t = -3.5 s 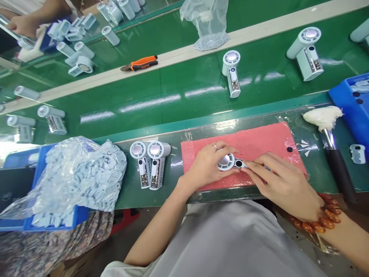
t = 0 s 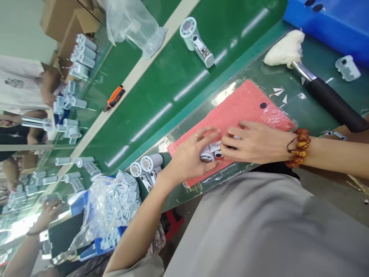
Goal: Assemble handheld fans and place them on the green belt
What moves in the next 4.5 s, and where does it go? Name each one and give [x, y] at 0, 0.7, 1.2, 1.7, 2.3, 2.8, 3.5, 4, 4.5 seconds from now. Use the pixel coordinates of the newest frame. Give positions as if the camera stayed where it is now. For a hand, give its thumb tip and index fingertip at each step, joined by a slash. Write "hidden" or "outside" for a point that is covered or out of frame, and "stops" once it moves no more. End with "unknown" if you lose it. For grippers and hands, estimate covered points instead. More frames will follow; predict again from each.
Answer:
light blue handheld fan: [216, 152] [212, 146] [217, 143] [215, 141] [215, 143] [213, 144] [220, 143] [219, 141] [223, 149]
small light blue cover with black button: [219, 153] [213, 145] [218, 141] [218, 136] [216, 142] [213, 143] [220, 142] [219, 142] [221, 150]
left hand: [220, 160]/[220, 138] [217, 146]/[216, 141] [219, 146]/[219, 135] [210, 132]/[215, 136] [212, 147]/[213, 139] [209, 146]/[211, 141] [221, 147]/[222, 140] [220, 144]/[222, 140] [222, 160]/[220, 146]
right hand: [228, 149]/[225, 147] [211, 148]/[232, 134] [218, 146]/[231, 139] [219, 141]/[215, 138] [215, 145]/[223, 144] [214, 142]/[222, 148] [213, 145]/[230, 141] [207, 145]/[232, 140] [221, 155]/[218, 142]

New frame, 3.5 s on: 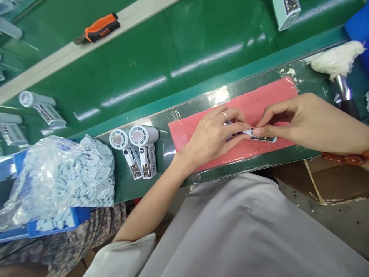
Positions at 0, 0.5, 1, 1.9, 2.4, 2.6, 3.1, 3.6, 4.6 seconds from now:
light blue handheld fan: [249, 134] [248, 131] [249, 142] [241, 144] [241, 144] [240, 144] [246, 141] [254, 126] [269, 113]
small light blue cover with black button: [249, 133] [248, 132] [247, 142] hidden hidden hidden hidden [259, 131] hidden
left hand: [251, 139]/[249, 131] [248, 135]/[245, 132] [246, 153]/[247, 137] [240, 153]/[236, 133] [243, 156]/[235, 133] [240, 156]/[235, 134] [244, 149]/[244, 120] [255, 136]/[221, 104] [296, 153]/[238, 99]
right hand: [248, 133]/[258, 135] [244, 132]/[259, 135] [243, 148]/[240, 133] [237, 154]/[238, 135] [241, 151]/[240, 137] [241, 149]/[238, 139] [249, 148]/[243, 134] [258, 135]/[242, 130] [285, 127]/[261, 148]

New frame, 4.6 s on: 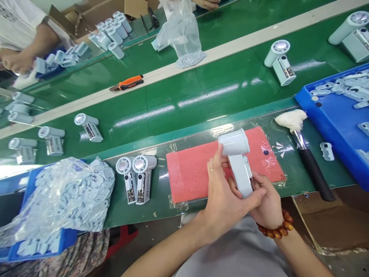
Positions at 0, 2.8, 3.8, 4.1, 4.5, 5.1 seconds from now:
light blue handheld fan: [238, 160] [214, 82] stops
light blue handheld fan: [89, 127] [120, 109] [233, 172] [235, 171] [236, 186] [233, 190]
small light blue cover with black button: hidden [291, 174] [228, 176] [231, 174] hidden hidden
left hand: [263, 194]/[217, 146] [124, 114]/[131, 97] [224, 173]/[228, 162] [222, 173]/[227, 164] [228, 196]/[226, 174] [230, 199]/[227, 180]
right hand: [252, 172]/[237, 186] [301, 172]/[277, 175] [231, 175]/[227, 182] [229, 178]/[230, 174] [231, 197]/[229, 178] [232, 198]/[233, 185]

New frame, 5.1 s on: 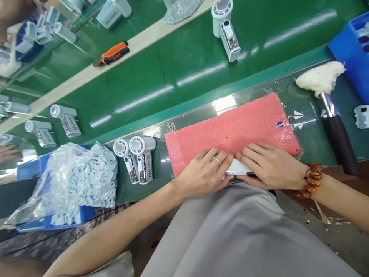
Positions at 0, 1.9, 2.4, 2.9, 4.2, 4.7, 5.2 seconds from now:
light blue handheld fan: [236, 168] [240, 141] [234, 140] [232, 143] [234, 159] [235, 139] [235, 142]
hammer with white padded head: [329, 108] [328, 109] [286, 153] [320, 164] [323, 111] [297, 157] [342, 191]
left hand: [234, 176]/[230, 157] [238, 145]/[236, 125] [228, 145]/[235, 115] [225, 145]/[235, 110] [224, 162]/[227, 161] [225, 141]/[232, 127] [223, 141]/[230, 129]
right hand: [236, 176]/[237, 163] [331, 128]/[346, 125] [309, 184]/[312, 158] [302, 190]/[319, 160] [315, 130]/[334, 121] [307, 184]/[306, 157] [301, 195]/[306, 167]

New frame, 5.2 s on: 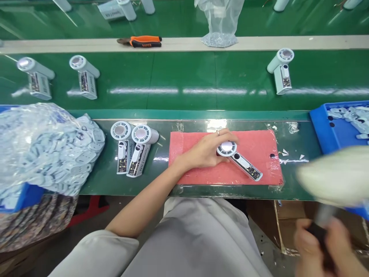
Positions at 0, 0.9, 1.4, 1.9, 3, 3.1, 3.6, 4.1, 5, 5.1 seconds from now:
light blue handheld fan: [239, 160] [239, 166] [240, 161] [240, 158] [239, 163] [233, 166] [235, 166] [244, 175] [247, 171] [248, 172]
hammer with white padded head: [325, 212] [311, 160] [310, 160] [301, 182] [281, 189] [254, 187] [257, 185] [310, 155] [312, 150] [312, 150]
small light blue cover with black button: [242, 161] [241, 167] [242, 163] [243, 160] [243, 160] hidden hidden hidden [247, 172] [248, 173]
left hand: [227, 157]/[238, 148] [228, 162]/[238, 157] [233, 161]/[241, 150] [239, 167]/[241, 147] [230, 170]/[227, 158] [232, 171]/[227, 160] [230, 170]/[229, 156] [232, 184]/[239, 189] [231, 177]/[231, 155] [231, 177]/[230, 156]
right hand: [282, 219]/[289, 195] [304, 178]/[310, 169] [300, 176]/[311, 169] [290, 213]/[297, 190] [263, 218]/[270, 196] [261, 214]/[267, 193] [258, 209]/[265, 192] [307, 169]/[311, 163] [252, 182]/[251, 175] [252, 183]/[249, 174]

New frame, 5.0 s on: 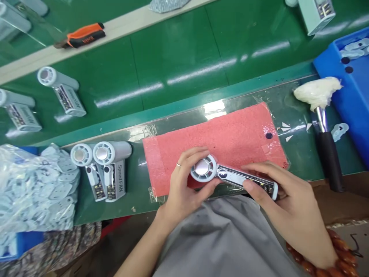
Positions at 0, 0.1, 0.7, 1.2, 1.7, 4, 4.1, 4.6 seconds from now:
light blue handheld fan: [231, 175] [232, 177] [230, 185] [232, 192] [221, 189] [205, 25] stops
light blue handheld fan: [63, 91] [63, 91] [63, 91] [63, 91] [63, 91] [211, 165] [207, 171] [196, 172]
small light blue cover with black button: [231, 176] [232, 178] [234, 192] [238, 198] [225, 195] [207, 28] stops
small light blue cover with black button: hidden hidden hidden hidden hidden hidden [242, 167] [200, 173]
left hand: [219, 179]/[211, 155] [219, 179]/[211, 155] [223, 186]/[220, 156] [227, 192]/[228, 160] [213, 181]/[208, 145] [200, 170]/[203, 141] [199, 173]/[206, 152] [204, 175]/[198, 152]
right hand: [245, 183]/[243, 171] [245, 184]/[241, 171] [246, 199]/[233, 175] [246, 201]/[235, 178] [226, 208]/[222, 177] unknown

